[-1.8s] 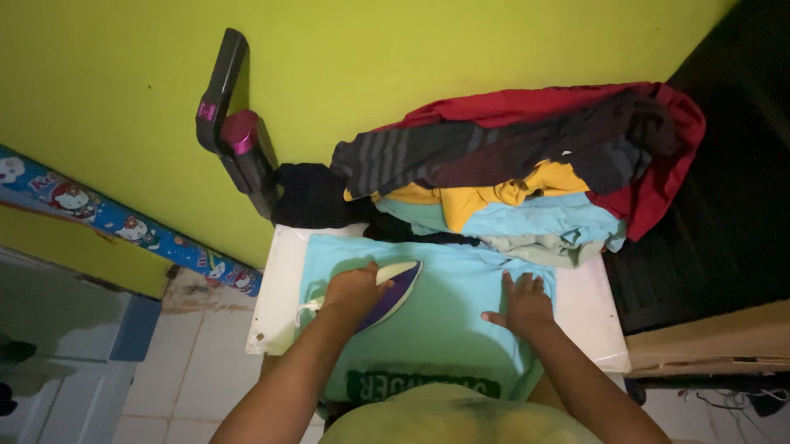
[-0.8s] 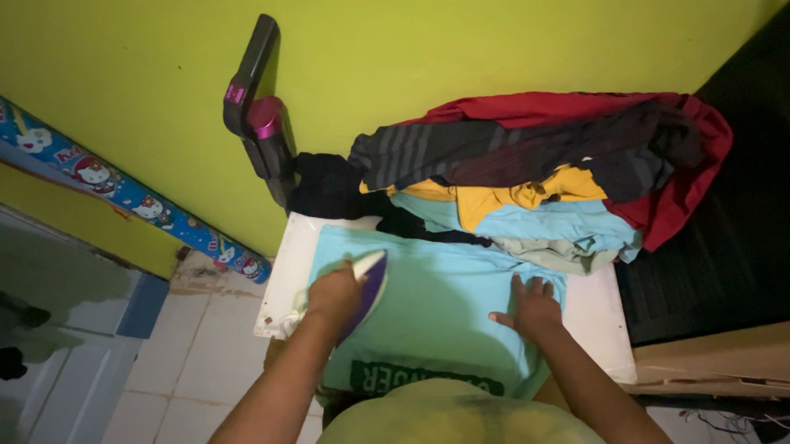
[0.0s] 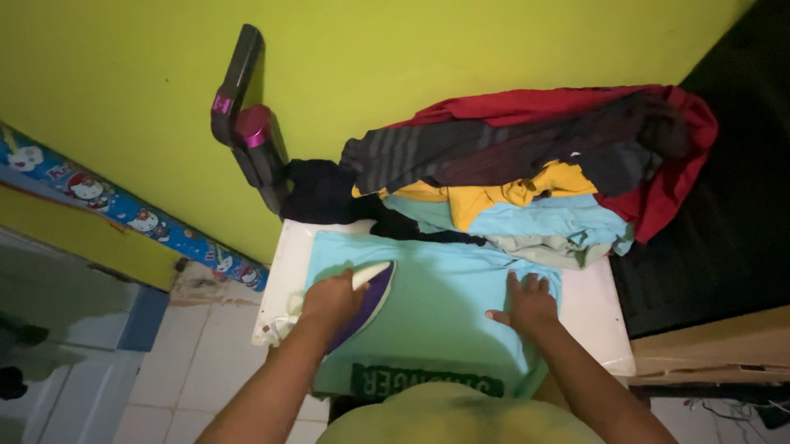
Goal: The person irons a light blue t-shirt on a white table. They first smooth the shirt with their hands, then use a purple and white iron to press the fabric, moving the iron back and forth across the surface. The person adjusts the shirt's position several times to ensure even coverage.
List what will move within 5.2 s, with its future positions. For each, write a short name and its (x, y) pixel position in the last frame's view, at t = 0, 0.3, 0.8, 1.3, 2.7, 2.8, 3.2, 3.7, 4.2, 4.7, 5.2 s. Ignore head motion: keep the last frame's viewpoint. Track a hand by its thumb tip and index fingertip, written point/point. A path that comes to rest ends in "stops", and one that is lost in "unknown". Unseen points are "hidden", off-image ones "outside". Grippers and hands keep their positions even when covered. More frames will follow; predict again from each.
purple and white iron: (352, 303) (359, 320) (365, 296) (374, 299) (392, 298) (384, 290) (374, 308) (375, 307) (374, 264) (370, 304) (372, 260)
left hand: (367, 287)/(351, 275) (369, 323)/(367, 303) (380, 278)/(362, 271) (382, 272)/(380, 268) (331, 324)/(321, 269) (333, 324)/(321, 269) (331, 328)/(319, 270) stops
right hand: (488, 318)/(513, 271) (488, 318)/(514, 270) (490, 319)/(516, 270) (413, 278)/(407, 288) (374, 305)/(400, 291) (365, 292)/(393, 282) (358, 318)/(385, 300) (359, 317)/(385, 300) (357, 262)/(384, 255) (356, 314)/(381, 296) (356, 260)/(383, 256)

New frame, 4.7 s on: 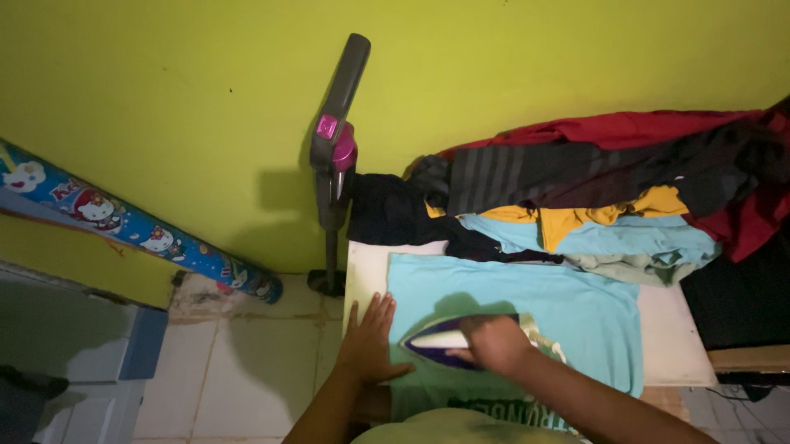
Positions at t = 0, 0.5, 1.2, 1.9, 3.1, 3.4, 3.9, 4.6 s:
purple and white iron: (460, 342) (454, 292) (457, 323) (460, 351) (488, 329) (503, 309) (514, 356) (523, 303)
left hand: (416, 369)/(389, 302) (413, 371)/(387, 302) (414, 368)/(386, 302) (416, 367)/(387, 300) (412, 369)/(387, 300) (412, 368)/(388, 299) (410, 368)/(386, 299) (476, 379)/(456, 313)
right hand: (448, 354)/(468, 332) (439, 293)/(464, 286) (440, 330)/(462, 312) (447, 363)/(468, 340) (475, 337)/(501, 322) (488, 308)/(512, 300) (504, 364)/(526, 347) (511, 300)/(536, 293)

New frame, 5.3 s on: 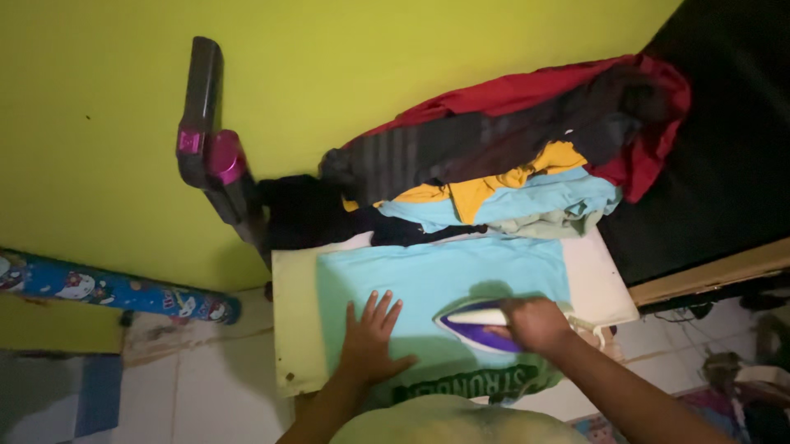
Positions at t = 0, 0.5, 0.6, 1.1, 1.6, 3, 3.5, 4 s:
purple and white iron: (496, 324) (514, 283) (521, 302) (553, 284) (510, 285) (377, 276) (392, 273) (425, 272)
left hand: (414, 363)/(397, 303) (411, 367)/(396, 307) (409, 367)/(396, 306) (406, 373)/(394, 311) (369, 326)/(334, 297) (348, 301)/(313, 273) stops
right hand: (487, 331)/(504, 311) (502, 285)/(525, 276) (511, 305)/(527, 287) (542, 285)/(564, 273) (494, 287)/(512, 271) (357, 278)/(375, 260) (372, 274)/(389, 258) (407, 269)/(427, 257)

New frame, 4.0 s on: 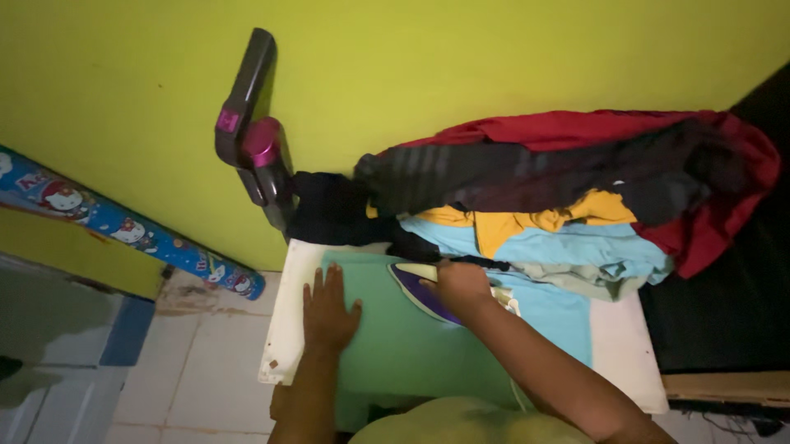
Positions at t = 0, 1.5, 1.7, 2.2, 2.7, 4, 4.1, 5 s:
purple and white iron: (438, 292) (549, 323) (557, 324) (582, 332) (566, 330) (383, 332) (384, 327) (390, 298)
left hand: (358, 302)/(336, 267) (359, 302)/(339, 266) (359, 301)/(340, 266) (360, 303)/(340, 266) (354, 324)/(337, 288) (318, 338)/(312, 306) (320, 340)/(317, 306) (358, 343)/(331, 283)
right hand: (420, 284)/(444, 277) (536, 309)/(563, 308) (547, 312)/(574, 307) (571, 314)/(599, 320) (553, 313)/(583, 317) (367, 340)/(385, 320) (369, 332)/(387, 313) (369, 297)/(390, 284)

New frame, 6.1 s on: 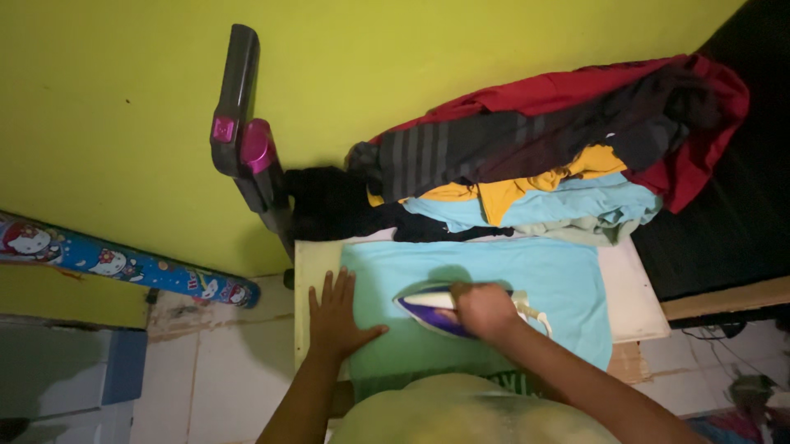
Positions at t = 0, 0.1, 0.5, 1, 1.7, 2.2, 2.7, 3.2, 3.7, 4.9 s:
purple and white iron: (453, 308) (450, 300) (451, 287) (494, 289) (544, 290) (500, 330) (511, 333) (520, 333) (532, 332) (553, 318)
left hand: (387, 331)/(349, 274) (387, 329)/(348, 272) (388, 326)/(350, 273) (387, 326)/(352, 274) (386, 325)/(351, 274) (384, 322)/(351, 270) (468, 350)/(446, 281) (473, 354)/(455, 285) stops
right hand: (437, 314)/(460, 299) (436, 302)/(457, 287) (436, 280)/(460, 273) (482, 281)/(507, 278) (529, 275)/(556, 276) (488, 331)/(513, 321) (499, 331)/(522, 329) (508, 336)/(531, 327) (518, 329)/(534, 315) (537, 311)/(555, 299)

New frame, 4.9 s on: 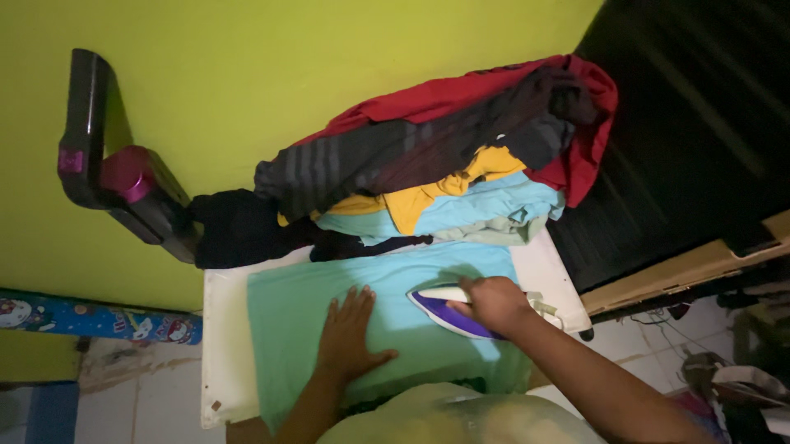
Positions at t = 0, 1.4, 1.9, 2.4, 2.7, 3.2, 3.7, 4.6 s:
purple and white iron: (467, 311) (466, 321) (487, 315) (492, 322) (488, 287) (521, 286) (524, 283) (522, 276)
left hand: (395, 355)/(369, 293) (394, 354)/(367, 292) (393, 354)/(366, 291) (394, 352)/(366, 289) (395, 354)/(367, 292) (394, 355)/(367, 293) (388, 348)/(363, 289) (283, 401)/(267, 344)
right hand: (450, 306)/(468, 291) (451, 329)/(462, 304) (473, 309)/(493, 300) (478, 320)/(497, 306) (471, 275)/(493, 268) (506, 270)/(529, 267) (510, 260)/(533, 260) (502, 251)/(528, 247)

